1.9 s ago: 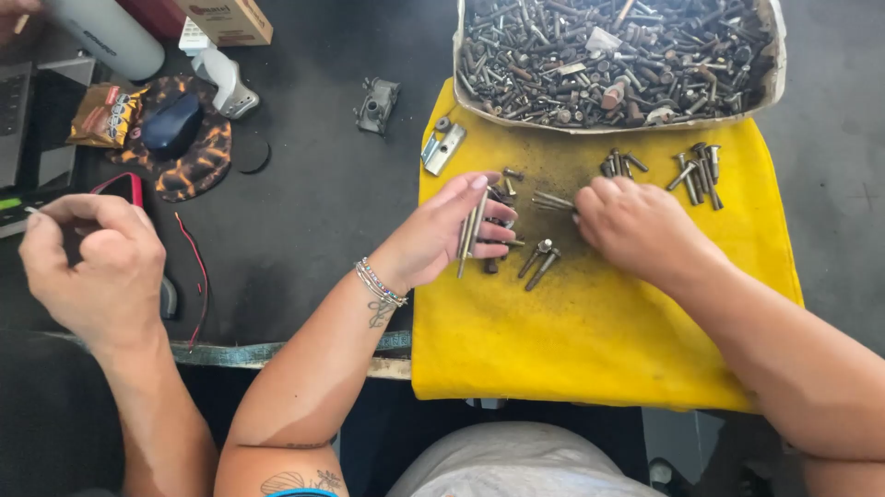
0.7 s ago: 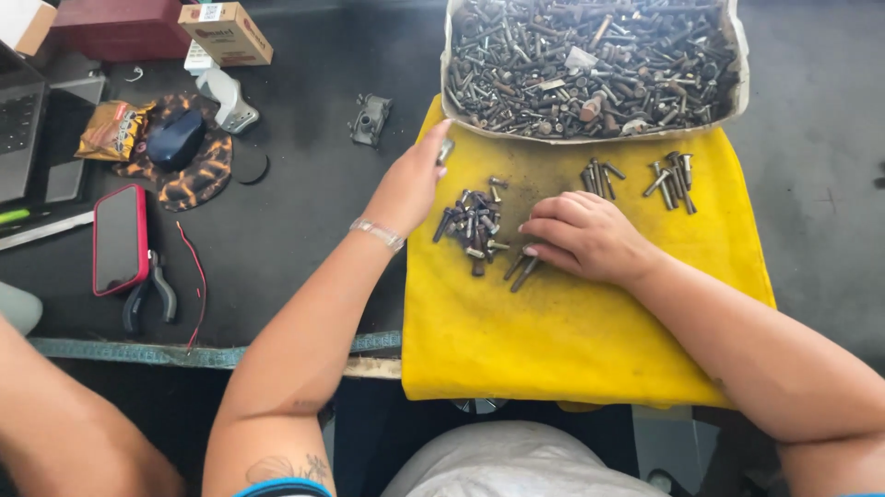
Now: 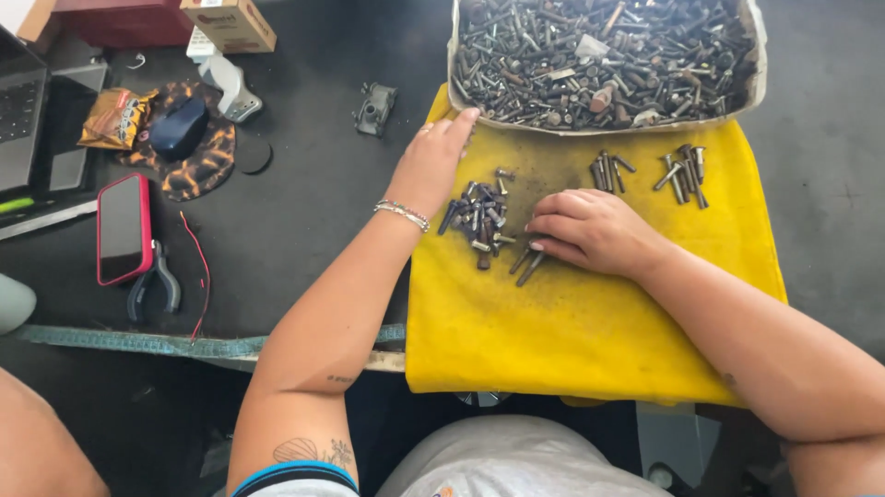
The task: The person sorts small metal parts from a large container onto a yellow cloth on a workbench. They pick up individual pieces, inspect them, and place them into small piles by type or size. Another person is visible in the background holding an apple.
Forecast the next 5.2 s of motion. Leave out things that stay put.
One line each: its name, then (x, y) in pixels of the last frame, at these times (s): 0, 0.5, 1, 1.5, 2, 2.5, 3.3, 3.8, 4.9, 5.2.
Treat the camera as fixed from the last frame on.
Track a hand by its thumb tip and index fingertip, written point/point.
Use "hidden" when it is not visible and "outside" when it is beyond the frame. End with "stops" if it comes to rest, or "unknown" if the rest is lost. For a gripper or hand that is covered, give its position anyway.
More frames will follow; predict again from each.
bunch of long thin bolts: hidden (473, 147) (466, 147) (459, 148) (452, 148) stops
pair of hex bolts: (527, 264) (527, 264) (527, 264) (527, 260) (501, 252) (507, 258) (499, 257) stops
left hand: (454, 150)/(476, 112) (465, 162)/(473, 114) (464, 163)/(478, 126) (464, 163)/(473, 133) (503, 171)/(507, 144) (514, 211)/(521, 193) (515, 197)/(519, 173) (599, 69)/(606, 75) (593, 117)/(590, 103) (480, 205)/(481, 187)
right hand: (535, 247)/(531, 227) (532, 250)/(533, 229) (533, 249)/(533, 232) (537, 262)/(538, 229) (517, 255)/(512, 222) (520, 266)/(528, 251) (530, 250)/(548, 244) (535, 241)/(556, 238) stops

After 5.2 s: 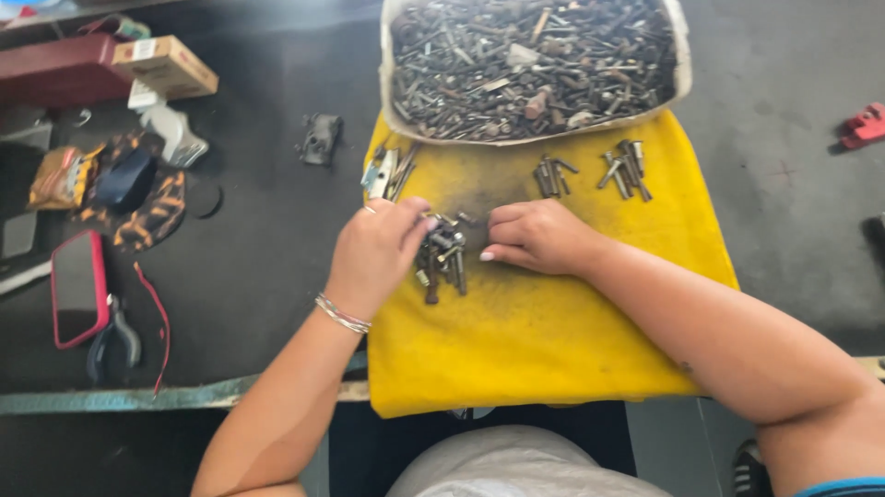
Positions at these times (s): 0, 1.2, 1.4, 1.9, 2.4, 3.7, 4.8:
steel bolt: hidden hidden hidden (572, 75) hidden (417, 262) (415, 265)
left hand: (429, 225)/(428, 207) (450, 253)/(453, 228) (453, 259)/(456, 237) (440, 250)/(446, 232) (436, 246)/(442, 231) (404, 224)/(411, 194) (408, 223)/(413, 196)
right hand: (483, 255)/(507, 252) (488, 227)/(494, 210) (527, 152)/(528, 137) (564, 82)/(561, 70) (570, 38)/(571, 33) (424, 267)/(410, 253) (566, 71)/(562, 62)

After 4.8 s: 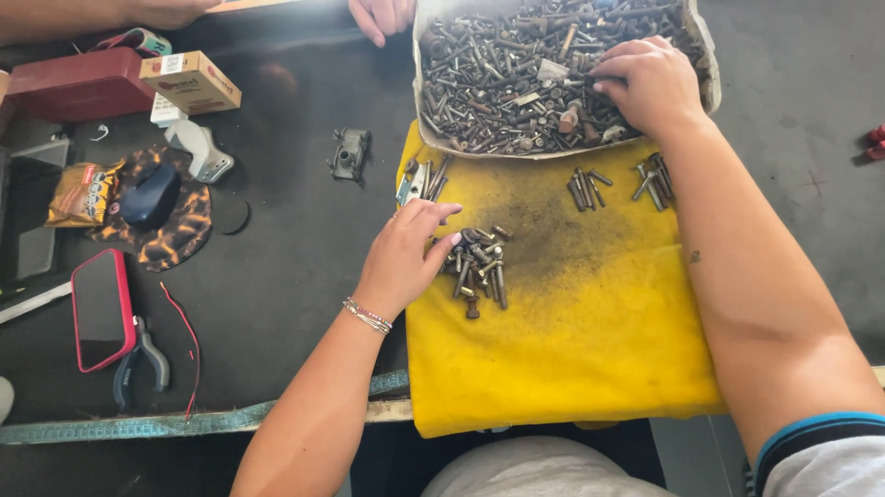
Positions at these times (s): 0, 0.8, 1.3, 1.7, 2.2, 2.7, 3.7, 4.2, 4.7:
left hand: (452, 236)/(457, 209) (407, 213)/(420, 191) (407, 211)/(411, 186) (410, 215)/(413, 187) (431, 221)/(467, 216) (451, 221)/(454, 199) (435, 216)/(441, 184) (441, 218)/(448, 188) (442, 216)/(448, 189)
right hand: (598, 83)/(594, 75) (496, 141)/(495, 133) (460, 169)/(454, 163) (466, 195)/(445, 164) (585, 78)/(579, 59) (587, 116)/(589, 116) (567, 132)/(564, 120) (531, 124)/(535, 114) (532, 111)/(532, 111)

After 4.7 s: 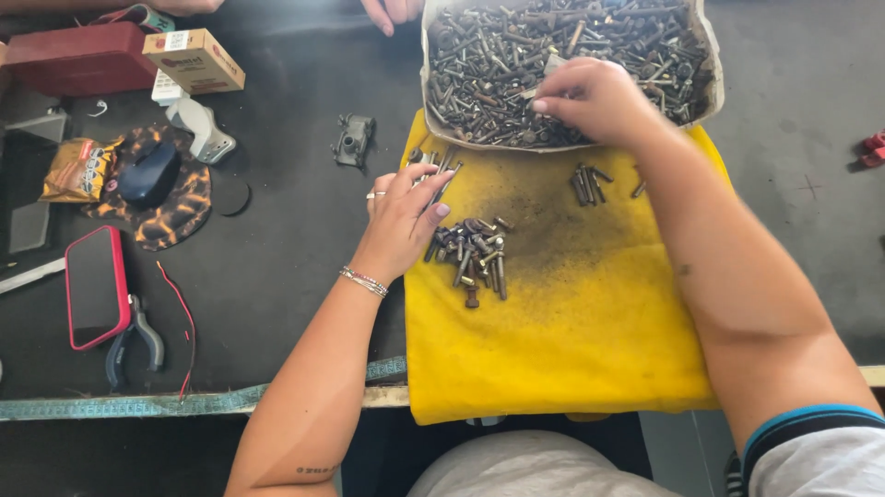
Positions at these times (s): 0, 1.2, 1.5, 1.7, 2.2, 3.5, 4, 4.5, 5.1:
short dark bolt: hidden hidden hidden hidden hidden (534, 224) (574, 180) (570, 180) hidden
left hand: (443, 203)/(449, 177) (465, 230)/(464, 192) (471, 199)/(474, 170) (506, 108)/(502, 77) (504, 77)/(501, 82) (526, 234)/(533, 212) (510, 226)/(508, 186) (501, 250)/(510, 224) (515, 282)/(518, 239)
right hand: (536, 104)/(535, 104) (559, 227)/(568, 216) (518, 241)/(543, 238) (518, 230)/(542, 231) (530, 219)/(555, 230) (536, 232)/(541, 212) (577, 179)/(580, 162) (578, 183)/(582, 166) (554, 193)/(553, 177)

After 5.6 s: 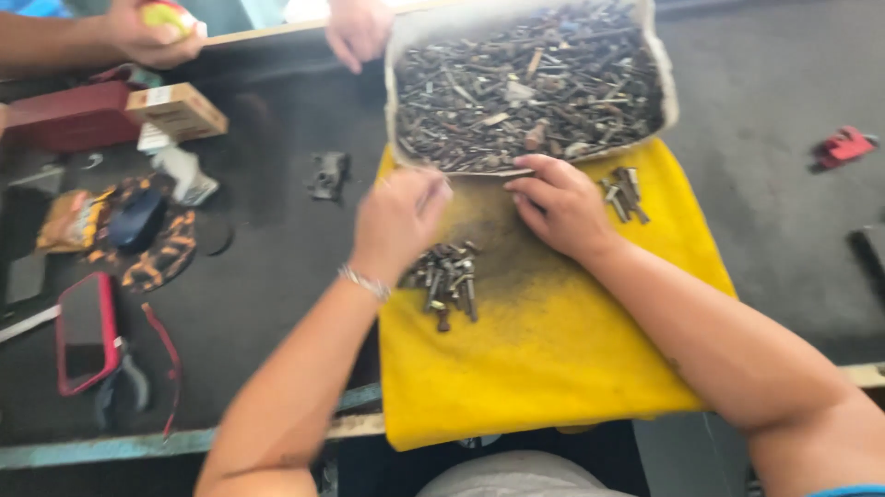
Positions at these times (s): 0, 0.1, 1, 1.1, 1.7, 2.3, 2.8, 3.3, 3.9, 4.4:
left hand: (447, 190)/(444, 181) (444, 135)/(435, 135) (427, 123)/(410, 126) (408, 186)/(392, 193) (384, 207)/(374, 212) (411, 222)/(402, 190) (405, 222)/(404, 218) (385, 241)/(399, 225) (391, 269)/(395, 226) (400, 281)/(393, 238)

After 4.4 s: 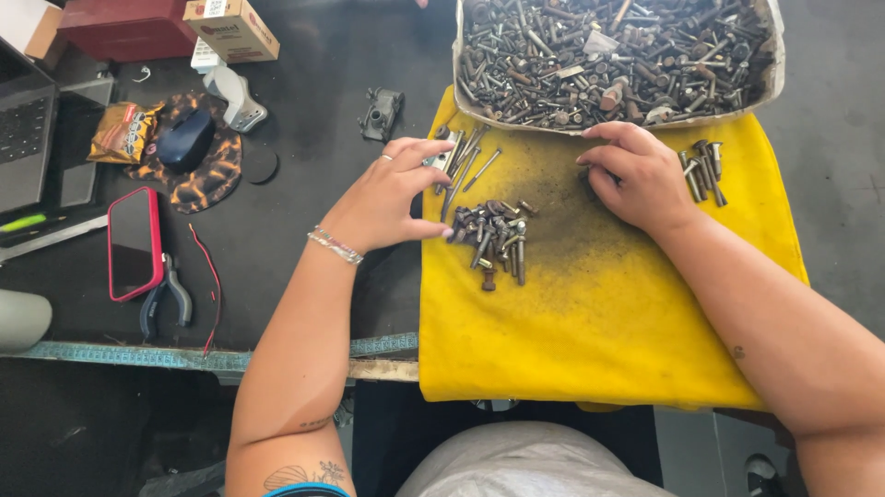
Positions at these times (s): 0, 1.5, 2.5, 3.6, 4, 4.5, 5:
left hand: (448, 232)/(446, 185) (457, 215)/(468, 204) (467, 205)/(476, 194) (470, 60)/(477, 45) (483, 69)/(474, 52) (477, 46)/(478, 50) (484, 58)/(483, 46)
right hand: (591, 160)/(584, 161) (585, 168)/(578, 165) (572, 185)/(568, 184) stops

